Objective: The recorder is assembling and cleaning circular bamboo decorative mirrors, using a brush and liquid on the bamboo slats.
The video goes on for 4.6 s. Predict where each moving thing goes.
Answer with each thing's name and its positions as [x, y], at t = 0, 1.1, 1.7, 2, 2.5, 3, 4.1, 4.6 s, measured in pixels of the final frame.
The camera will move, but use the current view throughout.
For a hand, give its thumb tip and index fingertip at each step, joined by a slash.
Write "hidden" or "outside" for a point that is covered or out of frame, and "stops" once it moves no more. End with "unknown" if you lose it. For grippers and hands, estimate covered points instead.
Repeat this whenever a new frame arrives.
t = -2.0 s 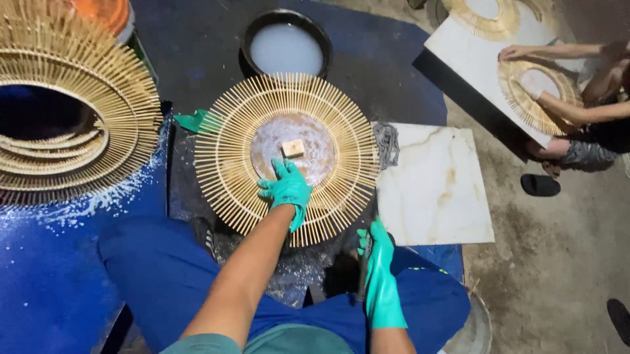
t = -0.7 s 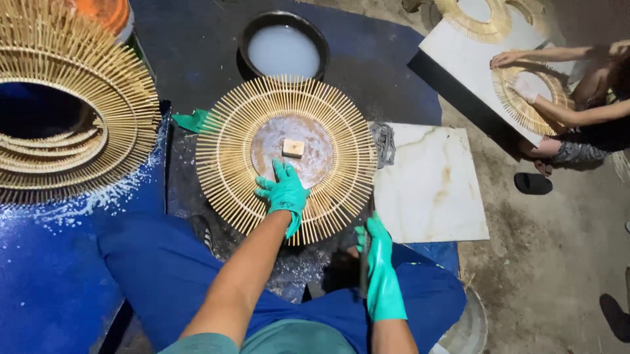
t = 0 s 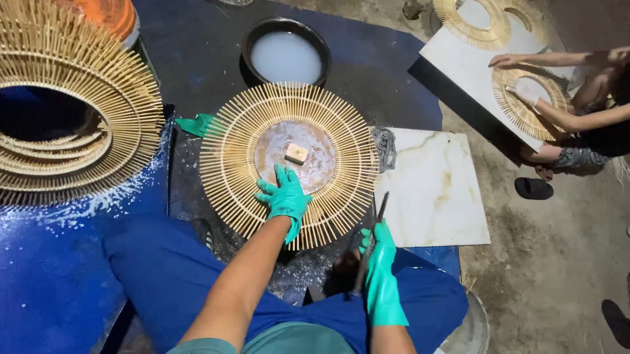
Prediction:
round bamboo sunburst frame: [289, 164] [289, 168] [289, 168] [287, 167] [286, 168] [288, 171] [304, 167] [305, 172]
long flat metal blade: [370, 244] [375, 252] [375, 250] [371, 249] [372, 248] [374, 253] [377, 255] [399, 196]
round turntable disc with wooden block: [295, 156] [295, 160] [295, 160] [294, 160] [292, 160] [294, 162] [312, 159] [303, 160]
left hand: [311, 199]/[286, 167] [313, 202]/[287, 171] [312, 202]/[285, 171] [316, 199]/[285, 169] [314, 201]/[284, 171] [313, 202]/[281, 170] [294, 201]/[272, 171] [232, 187]/[209, 187]
right hand: [379, 227]/[378, 219] [376, 226]/[375, 219] [377, 227]/[377, 218] [381, 228]/[381, 219] [378, 227]/[377, 218] [378, 227]/[378, 217] [387, 218]/[391, 209] [400, 195]/[394, 188]

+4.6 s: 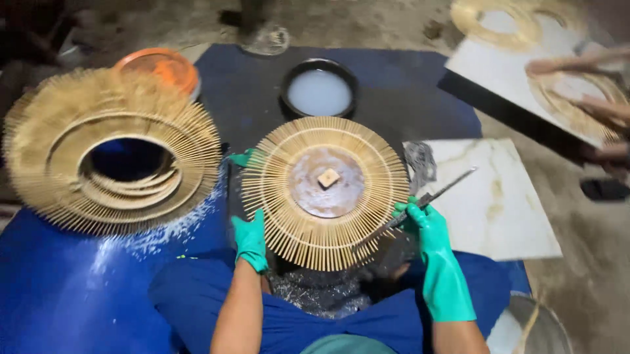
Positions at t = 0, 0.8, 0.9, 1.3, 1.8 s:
long flat metal blade: [417, 206] [361, 155] [355, 161] [351, 162] [375, 155]
left hand: [263, 210]/[243, 212] [268, 220]/[272, 212] [268, 220]/[273, 212] [269, 219]/[274, 210] [262, 224]/[271, 219]
right hand: [417, 205]/[412, 200] [343, 166]/[348, 159] [344, 168]/[348, 162] [337, 171]/[342, 163] [377, 174]/[386, 149]

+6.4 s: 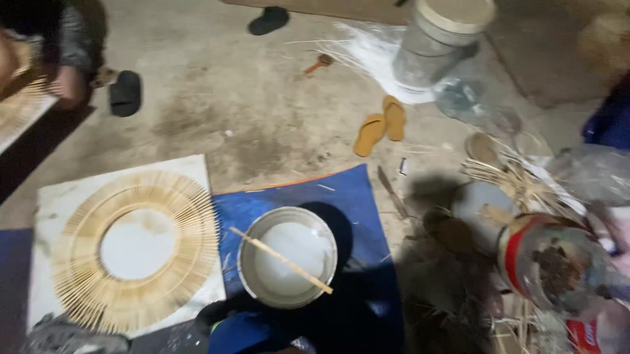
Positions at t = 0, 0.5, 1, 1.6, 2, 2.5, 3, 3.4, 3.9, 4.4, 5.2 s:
long flat metal blade: hidden hidden hidden [169, 343] outside outside outside outside outside outside outside

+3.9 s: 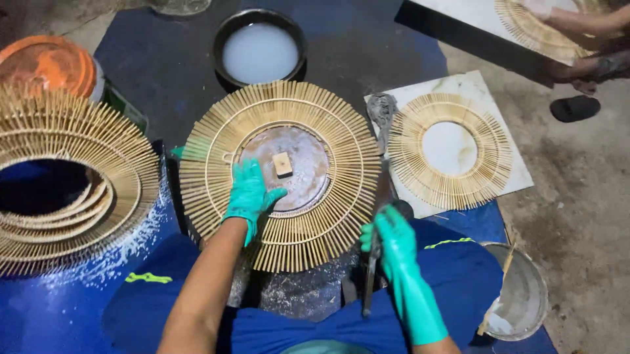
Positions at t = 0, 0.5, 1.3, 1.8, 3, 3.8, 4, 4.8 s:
long flat metal blade: [375, 236] [353, 233] [366, 243] [372, 250] [376, 256] [375, 253] [370, 251] [345, 232]
right hand: [381, 214]/[381, 208] [350, 213]/[349, 206] [366, 216]/[365, 208] [371, 226]/[368, 221] [373, 228]/[369, 221] [373, 231]/[372, 223] [368, 225]/[368, 216] [339, 209]/[338, 202]

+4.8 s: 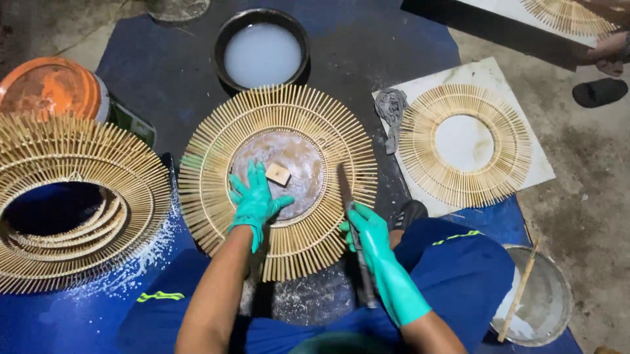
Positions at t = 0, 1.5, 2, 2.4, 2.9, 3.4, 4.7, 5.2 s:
round bamboo sunburst frame: [278, 181] [279, 160] [284, 171] [286, 177] [286, 175] [285, 178] [284, 182] [285, 184]
long flat metal blade: [355, 234] [387, 248] [402, 262] [409, 253] [398, 231] [392, 249] [392, 248] [393, 240]
round turntable disc with wooden block: [278, 176] [280, 158] [287, 166] [287, 169] [287, 168] [287, 171] [285, 176] [287, 179]
left hand: [292, 200]/[257, 162] [292, 186]/[266, 143] [289, 193]/[272, 149] [293, 198]/[267, 154] [298, 200]/[268, 164] [294, 204]/[271, 159] [300, 204]/[273, 163] [296, 210]/[279, 164]
right hand: [348, 211]/[346, 203] [350, 234]/[342, 214] [363, 236]/[365, 228] [371, 233]/[370, 229] [400, 210]/[398, 195] [388, 219]/[383, 211] [391, 217]/[389, 210] [389, 208]/[383, 205]

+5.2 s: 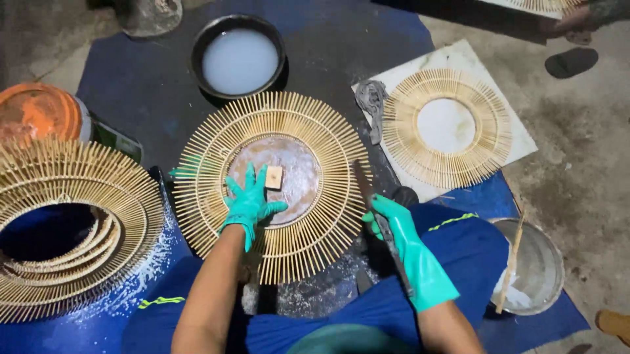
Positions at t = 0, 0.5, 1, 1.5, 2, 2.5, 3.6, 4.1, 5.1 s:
round bamboo sunburst frame: [272, 185] [269, 175] [271, 185] [272, 176] [267, 181] [271, 182] [264, 179] [265, 174] [270, 171]
long flat metal blade: [382, 228] [385, 253] [379, 242] [377, 230] [382, 260] [380, 247] [408, 233] [410, 237] [368, 230]
round turntable disc with wooden block: [274, 179] [270, 169] [271, 179] [273, 172] [269, 176] [273, 176] [265, 174] [265, 169] [270, 167]
left hand: [285, 209]/[264, 165] [292, 195]/[257, 159] [290, 201]/[256, 167] [291, 200]/[258, 163] [295, 192]/[251, 165] [292, 199]/[251, 166] [278, 198]/[248, 166] [285, 195]/[245, 163] [269, 204]/[257, 155]
right hand: [375, 198]/[370, 195] [378, 217]/[371, 224] [377, 212]/[373, 208] [374, 205]/[369, 202] [375, 225]/[366, 231] [373, 215]/[364, 223] [407, 206]/[402, 193] [365, 220]/[362, 208] [357, 223]/[346, 194]

